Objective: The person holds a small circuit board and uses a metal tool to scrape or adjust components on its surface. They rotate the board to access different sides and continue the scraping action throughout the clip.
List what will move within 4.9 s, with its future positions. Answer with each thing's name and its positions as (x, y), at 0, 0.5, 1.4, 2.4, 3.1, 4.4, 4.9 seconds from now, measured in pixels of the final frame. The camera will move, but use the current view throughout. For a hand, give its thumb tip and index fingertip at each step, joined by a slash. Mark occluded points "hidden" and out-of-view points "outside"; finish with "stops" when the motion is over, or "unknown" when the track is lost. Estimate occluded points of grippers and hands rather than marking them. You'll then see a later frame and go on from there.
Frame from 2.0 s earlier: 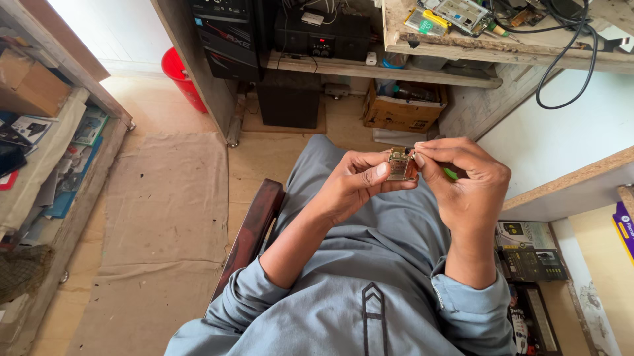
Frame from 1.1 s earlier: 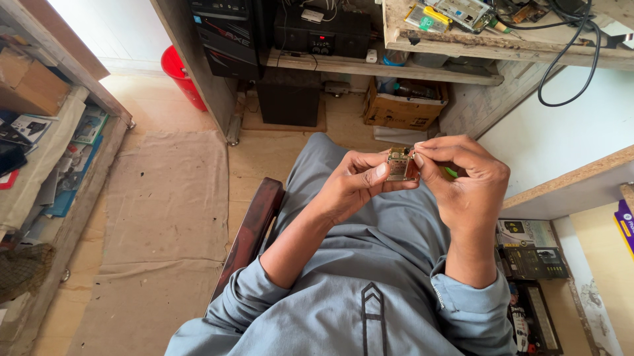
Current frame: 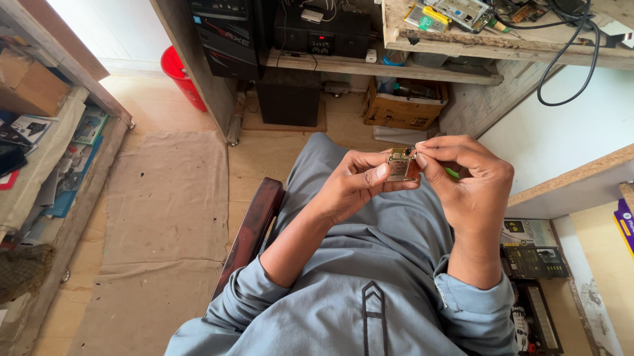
small circuit board with copper patch: (402, 164) (402, 164) (408, 165) (413, 167) (411, 166) (387, 151) (393, 153)
left hand: (386, 165)/(415, 159) (383, 165)/(414, 161) (398, 191)/(415, 147) (405, 192)/(419, 152) (392, 178)/(419, 159) (359, 148)/(400, 145) (363, 146)/(406, 146)
right hand: (422, 154)/(422, 150) (421, 153)/(423, 150) (423, 158)/(426, 150) (421, 157)/(430, 158) (432, 153)/(439, 155) (482, 13)/(484, 18) outside

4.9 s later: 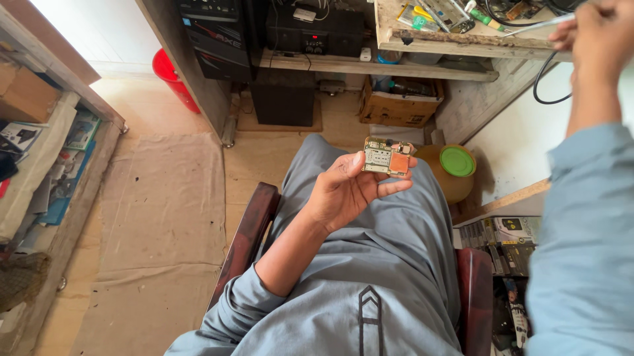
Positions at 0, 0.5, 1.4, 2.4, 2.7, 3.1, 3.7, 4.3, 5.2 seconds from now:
small circuit board with copper patch: (387, 157) (381, 155) (381, 156) (376, 155) (376, 155) (374, 156) (371, 153) stops
metal tweezers: (550, 23) (511, 72) (472, 184) (443, 189) (443, 189) (436, 191) (428, 190) (433, 187) (427, 185)
left hand: (357, 151)/(401, 150) (349, 149)/(395, 144) (343, 155)/(397, 147) (342, 161)/(389, 146) (343, 162)/(389, 145) (340, 162)/(388, 155) (337, 157)/(384, 155) (337, 158)/(384, 154) (335, 156)/(380, 153)
right hand: outside (506, 123)/(493, 106) (446, 167)/(447, 162) (410, 166)/(420, 161) (411, 166)/(417, 162) (405, 165)/(413, 167) (399, 164)/(409, 163) (404, 164)/(412, 160) (395, 164)/(405, 158)

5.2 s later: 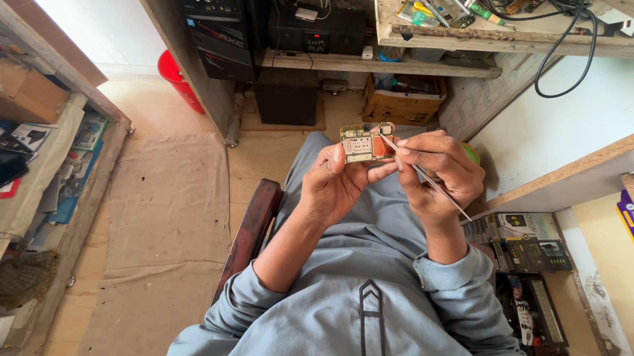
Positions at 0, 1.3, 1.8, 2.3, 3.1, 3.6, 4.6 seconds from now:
metal tweezers: (426, 177) (414, 178) (423, 176) (430, 173) (435, 171) stops
left hand: (334, 149)/(379, 146) (334, 146)/(375, 139) (333, 145)/(377, 139) (337, 146)/(382, 144) (336, 143)/(381, 143) (334, 144)/(379, 146) (332, 135)/(383, 124)
right hand: (394, 157)/(403, 151) (388, 152)/(396, 148) (395, 155)/(403, 147) (403, 153)/(408, 148) (405, 152)/(410, 150) (404, 153)/(410, 149) (408, 151)/(413, 141)

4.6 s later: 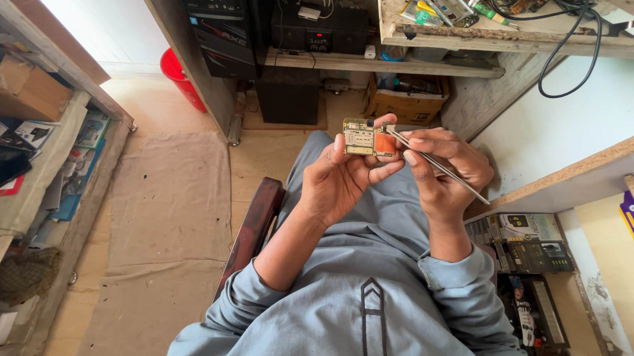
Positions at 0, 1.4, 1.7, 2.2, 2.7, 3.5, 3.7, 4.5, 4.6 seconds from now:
small circuit board with copper patch: (369, 138) (373, 145) (376, 145) (378, 146) (377, 144) (376, 144) (375, 144) (380, 146) (382, 147)
metal tweezers: (439, 166) (448, 171) (451, 170) (453, 170) (450, 167) (445, 168) (443, 168) (500, 173) (516, 176)
left hand: (335, 134)/(385, 123) (340, 144)/(389, 124) (345, 146)/(390, 126) (349, 148)/(393, 130) (344, 142)/(388, 140) (342, 141)/(388, 136) (341, 140)/(387, 135) (351, 148)/(396, 132) (356, 152)/(398, 132)
right hand: (411, 150)/(416, 141) (419, 149)/(422, 146) (419, 149)/(422, 147) (422, 150)/(429, 144) (416, 155)/(424, 147) (410, 153)/(418, 152) (409, 156)/(417, 152) (487, 160)/(463, 151) (500, 157)/(470, 148)

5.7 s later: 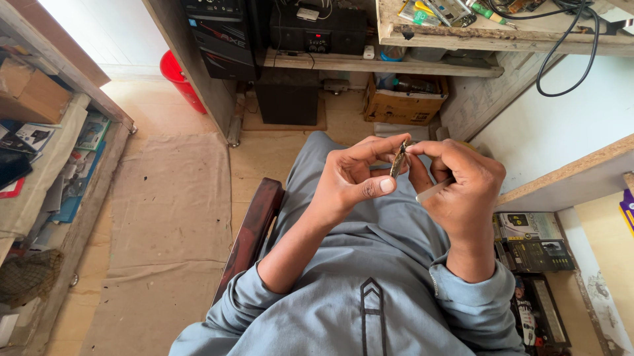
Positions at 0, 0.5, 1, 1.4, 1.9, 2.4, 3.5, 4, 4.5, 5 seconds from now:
small circuit board with copper patch: (398, 160) (403, 162) (402, 166) (397, 161) (400, 161) (405, 165) (399, 169) (390, 160) (387, 159) (385, 155)
metal tweezers: (443, 185) (439, 185) (442, 183) (450, 183) (444, 187) (441, 189) (465, 182) (494, 176) (492, 173) (500, 160)
left hand: (393, 185)/(404, 136) (396, 189)/(407, 142) (392, 185)/(410, 150) (389, 181)/(407, 142) (394, 185)/(406, 141) (398, 190)/(410, 147) (369, 166)/(411, 167) (357, 149)/(408, 156) (354, 148)/(405, 151) (351, 148)/(403, 144)
right hand: (409, 153)/(416, 146) (408, 156)/(421, 153) (410, 152)/(422, 152) (412, 154)/(420, 144) (410, 158)/(420, 149) (409, 155)/(423, 156) (428, 158)/(432, 158) (463, 151)/(445, 157) (455, 150)/(448, 150) (485, 130)/(459, 156)

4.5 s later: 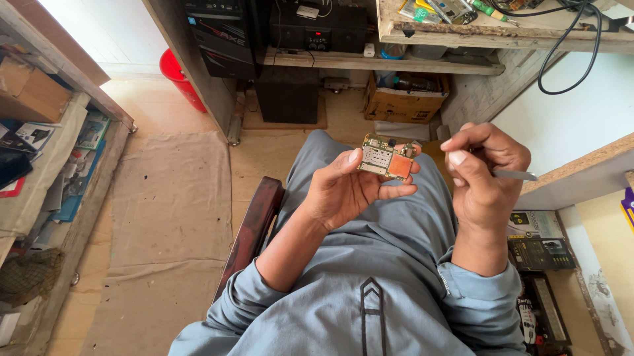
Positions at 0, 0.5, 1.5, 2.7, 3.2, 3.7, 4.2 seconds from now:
small circuit board with copper patch: (387, 158) (385, 154) (387, 151) (373, 148) (383, 175) (375, 152) (382, 128)
metal tweezers: (492, 172) (501, 158) (433, 191) (417, 172) (419, 170) (421, 167) (423, 165)
left hand: (354, 147)/(406, 149) (351, 147)/(404, 142) (353, 150)/(403, 130) unknown
right hand: (456, 148)/(449, 148) (485, 128)/(460, 155) (397, 177)/(411, 128) (380, 161)/(399, 121) (401, 184)/(405, 154) (383, 166)/(398, 132) (387, 146)/(406, 112)

